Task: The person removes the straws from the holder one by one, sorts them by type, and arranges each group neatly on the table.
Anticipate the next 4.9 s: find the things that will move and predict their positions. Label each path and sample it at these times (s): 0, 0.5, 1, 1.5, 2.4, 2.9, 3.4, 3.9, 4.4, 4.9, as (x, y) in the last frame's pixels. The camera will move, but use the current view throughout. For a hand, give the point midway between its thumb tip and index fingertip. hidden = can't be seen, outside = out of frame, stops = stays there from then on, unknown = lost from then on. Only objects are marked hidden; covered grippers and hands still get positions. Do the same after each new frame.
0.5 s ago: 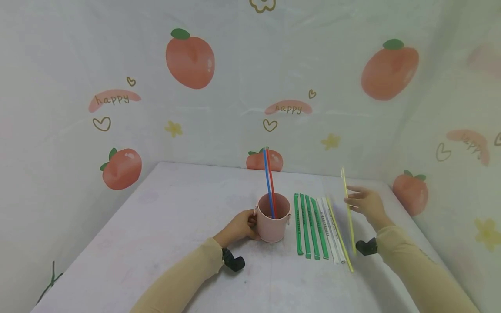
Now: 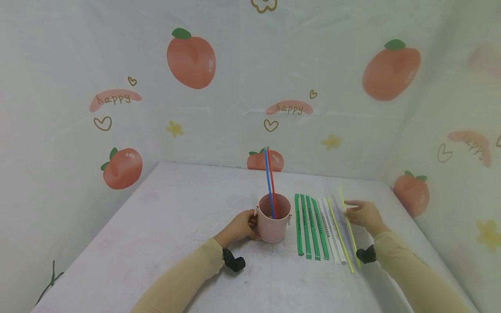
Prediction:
yellow straw: (349, 226) (347, 233) (345, 235) (344, 236) (344, 236) (345, 236) (347, 236) (347, 241) stops
right hand: (346, 210) (343, 218) (341, 220) (339, 221) (339, 221) (339, 221) (340, 221) (340, 220) (334, 199) (307, 173)

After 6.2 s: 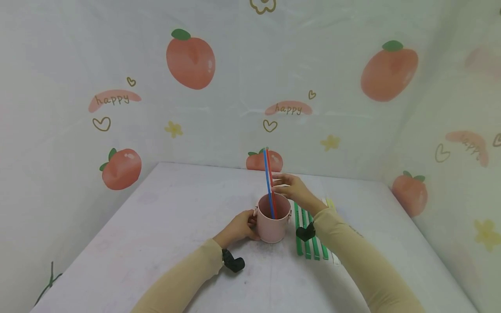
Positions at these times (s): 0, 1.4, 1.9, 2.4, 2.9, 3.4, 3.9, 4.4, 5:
red straw: (272, 188) (290, 167) (313, 155) (333, 165) (345, 183) (350, 201) (351, 219) (352, 231) (352, 235)
right hand: (269, 184) (289, 159) (314, 147) (335, 154) (346, 169) (349, 187) (348, 206) (349, 218) (347, 223)

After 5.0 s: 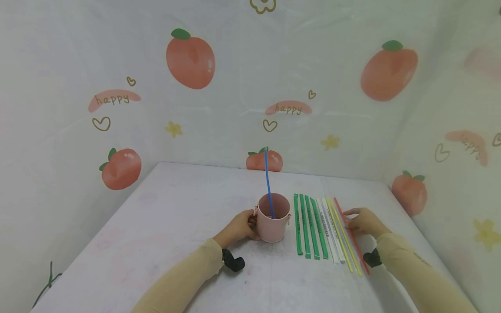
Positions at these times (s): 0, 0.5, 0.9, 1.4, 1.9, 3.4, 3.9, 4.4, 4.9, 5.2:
red straw: (352, 235) (352, 236) (352, 235) (346, 214) stops
right hand: (347, 223) (347, 224) (347, 224) (348, 224) (347, 224) (316, 176) (280, 176) (268, 187) stops

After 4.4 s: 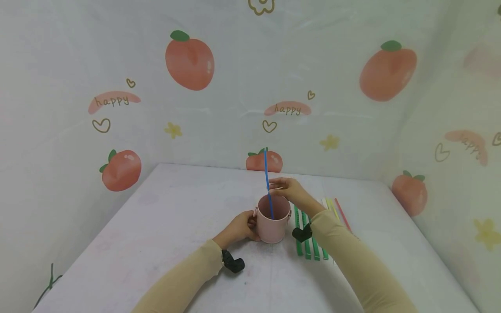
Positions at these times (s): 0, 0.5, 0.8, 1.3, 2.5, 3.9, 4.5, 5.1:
blue straw: (268, 189) (268, 189) (269, 189) (279, 181) (337, 160) (363, 218) (363, 230) (361, 234)
right hand: (267, 187) (267, 189) (267, 189) (277, 179) (338, 153) (360, 209) (360, 221) (358, 226)

